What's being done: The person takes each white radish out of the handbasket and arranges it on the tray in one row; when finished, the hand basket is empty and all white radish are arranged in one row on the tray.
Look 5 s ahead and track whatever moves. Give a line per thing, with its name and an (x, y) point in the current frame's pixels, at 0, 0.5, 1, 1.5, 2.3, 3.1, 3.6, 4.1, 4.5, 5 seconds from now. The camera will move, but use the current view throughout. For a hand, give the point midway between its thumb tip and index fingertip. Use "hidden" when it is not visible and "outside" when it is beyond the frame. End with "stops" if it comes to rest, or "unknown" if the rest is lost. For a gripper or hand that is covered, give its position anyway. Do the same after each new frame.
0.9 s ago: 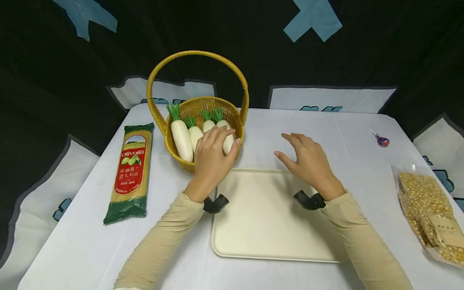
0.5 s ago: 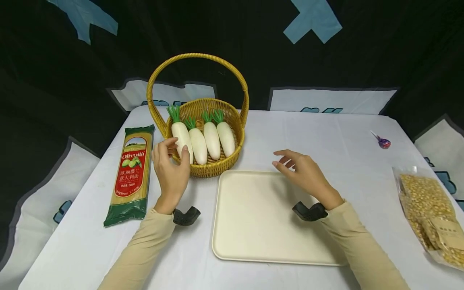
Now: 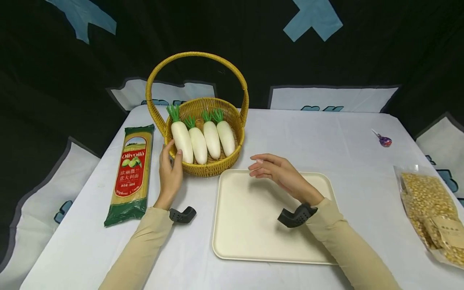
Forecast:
white radish with green top: (226, 138) (226, 138) (226, 138) (223, 135) (221, 138) (217, 131) (201, 134) stops
right hand: (247, 159) (222, 116) (217, 116) (215, 127) (213, 132) (212, 124) (218, 120) (215, 120) (206, 118) (199, 121)

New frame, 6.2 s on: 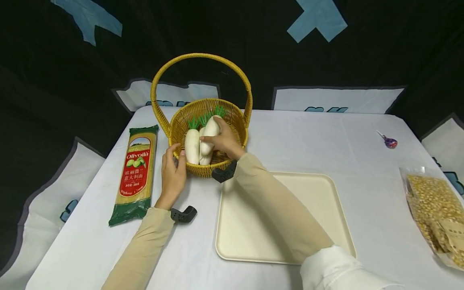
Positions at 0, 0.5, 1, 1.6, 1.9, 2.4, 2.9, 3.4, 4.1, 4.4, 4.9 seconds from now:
white radish with green top: (210, 135) (212, 139) (232, 190) (232, 218) (230, 221) stops
right hand: (203, 127) (207, 133) (224, 189) (222, 214) (222, 213) (224, 211) (228, 209) (235, 199) (233, 113) (225, 109) (219, 121)

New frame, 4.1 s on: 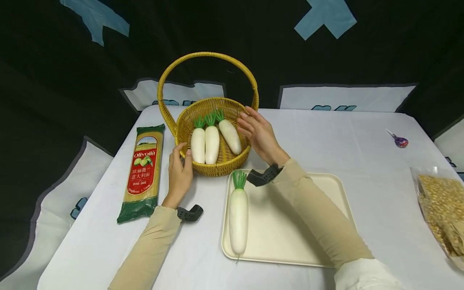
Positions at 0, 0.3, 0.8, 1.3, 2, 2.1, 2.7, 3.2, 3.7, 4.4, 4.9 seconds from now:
white radish with green top: (230, 137) (230, 137) (230, 137) (228, 134) (225, 137) (225, 137) (221, 129) (234, 138) (263, 187) (276, 225) (273, 223)
right hand: (239, 112) (231, 108) (225, 120) (221, 132) (217, 131) (216, 132) (215, 127) (230, 138) (255, 191) (264, 226) (263, 223)

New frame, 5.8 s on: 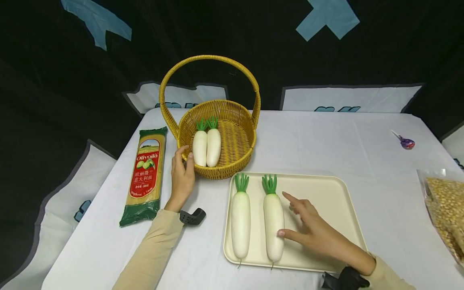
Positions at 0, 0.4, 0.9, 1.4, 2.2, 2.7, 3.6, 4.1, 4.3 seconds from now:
white radish with green top: (213, 147) (213, 147) (213, 147) (213, 147) (212, 147) (211, 147) (202, 138) (253, 159) (280, 170)
right hand: (274, 211) (279, 174) (230, 129) (216, 118) (209, 141) (204, 138) (199, 131) (249, 153) (275, 165)

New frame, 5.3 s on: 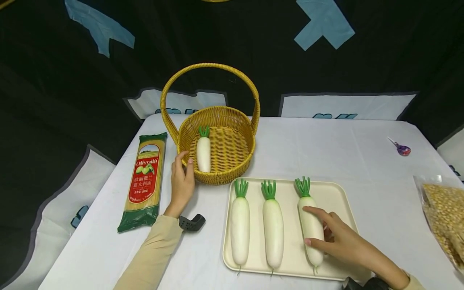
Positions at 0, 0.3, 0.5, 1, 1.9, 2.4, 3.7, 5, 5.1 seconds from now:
white radish with green top: (311, 230) (311, 230) (311, 230) (311, 219) stops
right hand: (299, 222) (298, 221) (298, 220) (300, 217) (247, 172) (207, 127) (202, 147) (196, 139) (198, 138)

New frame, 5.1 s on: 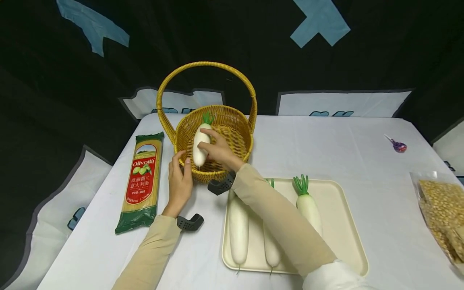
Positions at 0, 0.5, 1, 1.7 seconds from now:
white radish with green top: (202, 145) (240, 156) (330, 197) (351, 236)
right hand: (195, 137) (235, 152) (320, 193) (335, 229)

